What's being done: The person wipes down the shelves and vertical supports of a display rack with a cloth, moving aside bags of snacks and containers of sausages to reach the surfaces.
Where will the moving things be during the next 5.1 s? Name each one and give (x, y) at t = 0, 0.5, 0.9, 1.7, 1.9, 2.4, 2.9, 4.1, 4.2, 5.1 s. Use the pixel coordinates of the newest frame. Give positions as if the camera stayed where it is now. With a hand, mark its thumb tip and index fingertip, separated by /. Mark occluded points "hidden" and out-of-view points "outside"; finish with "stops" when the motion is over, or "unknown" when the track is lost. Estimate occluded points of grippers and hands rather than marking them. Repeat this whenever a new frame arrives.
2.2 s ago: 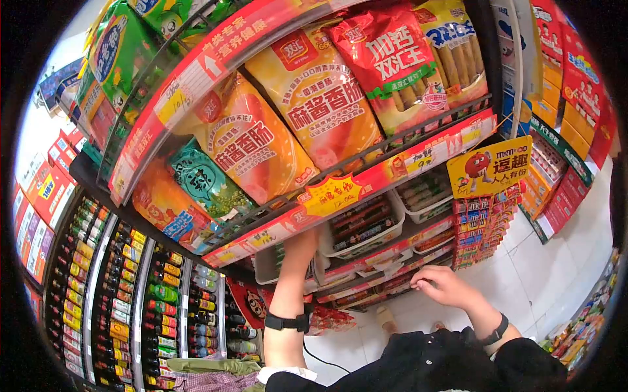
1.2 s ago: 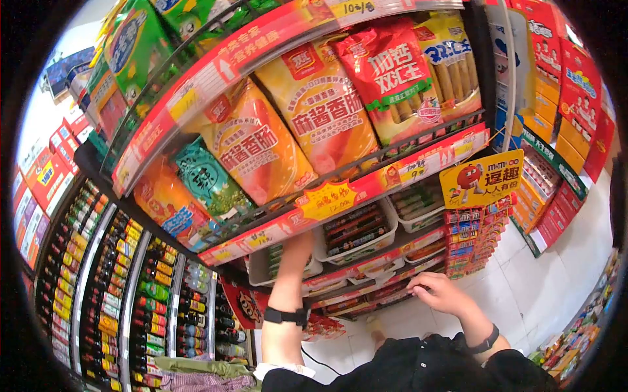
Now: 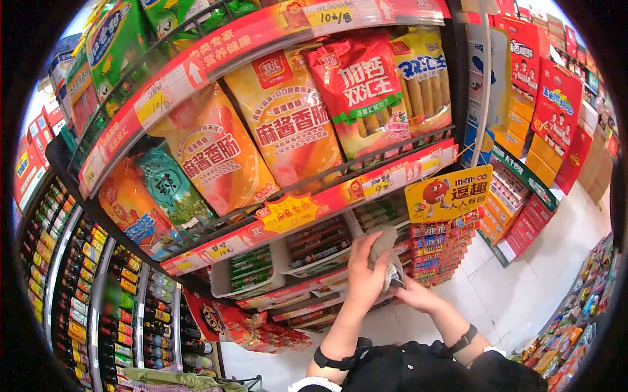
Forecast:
gray cleaning cloth: (388, 260) (365, 243) (348, 224) hidden hidden hidden (352, 225) (358, 273) (361, 278) (355, 270)
left hand: (385, 254)/(379, 235) (331, 270)/(318, 252) (309, 269)/(305, 267) stops
right hand: (386, 297)/(390, 265) (372, 264)/(369, 227) (352, 236)/(350, 211) (332, 195)/(326, 181) (358, 210)/(352, 196) (325, 196)/(320, 182) (357, 239)/(353, 218) (354, 276)/(361, 258) (359, 279)/(367, 262) (351, 273)/(364, 252)

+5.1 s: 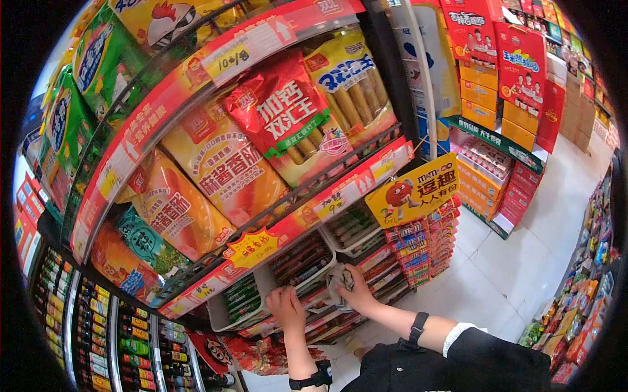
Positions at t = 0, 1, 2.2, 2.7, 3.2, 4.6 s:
gray cleaning cloth: (339, 284) (349, 294) (343, 301) (400, 290) (379, 287) (375, 313)
left hand: (292, 292)/(291, 289) (293, 291)/(290, 288) (295, 293)/(293, 289) (294, 292)/(291, 286) (293, 290)/(292, 287) (295, 304)/(294, 297)
right hand: (336, 288)/(345, 265) (350, 300)/(356, 277) (346, 297)/(349, 287) (402, 284)/(406, 275) (379, 283)/(384, 275) (373, 313)/(372, 304)

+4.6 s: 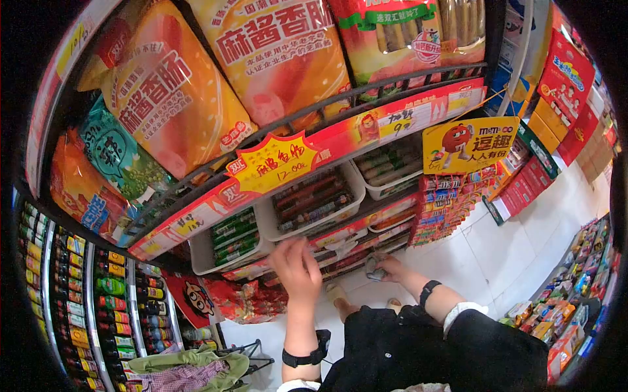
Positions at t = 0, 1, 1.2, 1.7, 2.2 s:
gray cleaning cloth: (375, 267) (438, 276) (431, 273) (400, 253) (359, 257)
left hand: (306, 249)/(307, 240) (337, 249)/(339, 248) (334, 250)/(337, 248) (345, 276)/(347, 269) (328, 319)/(331, 321)
right hand: (374, 267)/(372, 256) (438, 275)/(439, 264) (430, 274)/(431, 260) (403, 257)/(405, 236) (359, 259)/(370, 248)

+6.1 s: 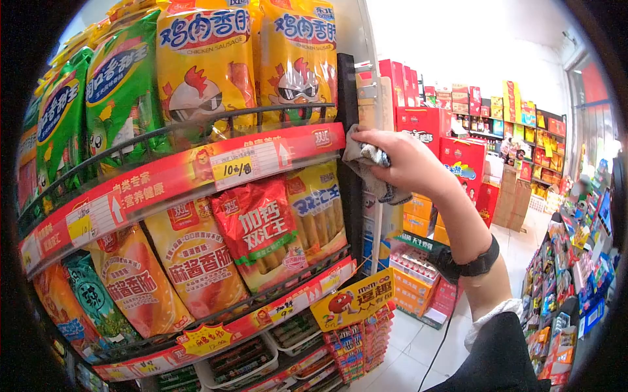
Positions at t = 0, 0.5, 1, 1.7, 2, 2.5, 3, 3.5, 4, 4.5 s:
gray cleaning cloth: hidden hidden hidden (359, 251) (358, 265) (343, 281) (324, 280) (283, 308) (265, 317) (224, 335)

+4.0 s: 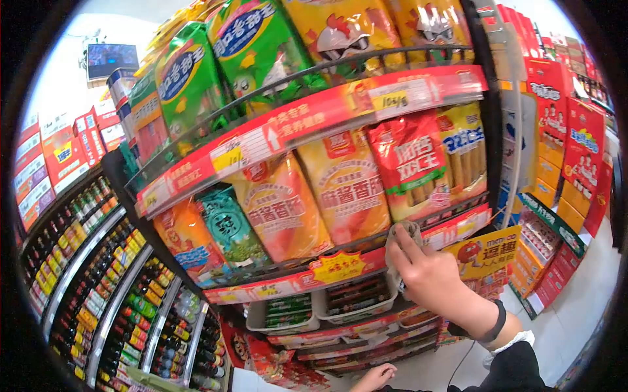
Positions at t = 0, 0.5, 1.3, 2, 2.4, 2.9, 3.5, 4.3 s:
gray cleaning cloth: (402, 250) (359, 263) (348, 276) (181, 351) (121, 273) (121, 218) (145, 250) (171, 282)
left hand: (392, 370)/(396, 369) (377, 370)/(380, 370) (377, 374)/(379, 369) (200, 362)/(173, 338) (132, 282)/(117, 274) (136, 243)/(126, 227) (167, 269)/(159, 259) (197, 301)/(196, 294)
right hand: (406, 267)/(397, 242) (367, 279)/(356, 255) (356, 289)/(341, 255) (184, 364)/(168, 330) (134, 274)/(111, 257) (112, 189)/(103, 186) (131, 233)/(125, 227) (157, 273)/(154, 269)

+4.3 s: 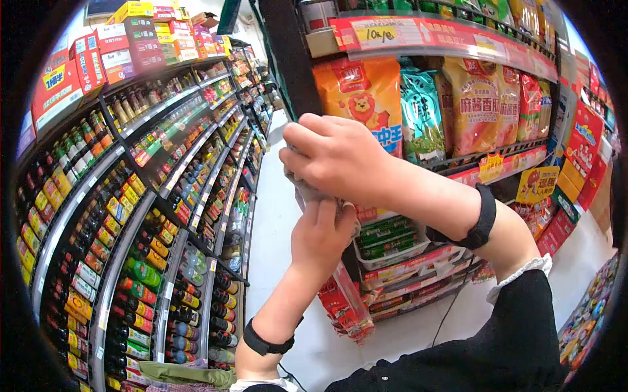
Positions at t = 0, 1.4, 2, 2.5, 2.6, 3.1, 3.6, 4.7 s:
gray cleaning cloth: (312, 191) (337, 252) (435, 282) (434, 282) (424, 278) (402, 286) (453, 265) (425, 309)
left hand: (342, 222)/(345, 209) (397, 290)/(375, 270) (413, 338)/(426, 316) (402, 338)/(409, 324) (398, 336)/(403, 325) (396, 337)/(400, 330) (382, 343)/(384, 337) (387, 350)/(388, 345)
right hand: (306, 170)/(302, 161) (345, 252)/(339, 243) (451, 267)/(456, 264) (449, 258)/(451, 255) (437, 258)/(440, 255) (409, 272)/(412, 266) (453, 257)/(457, 249) (437, 284)/(435, 284)

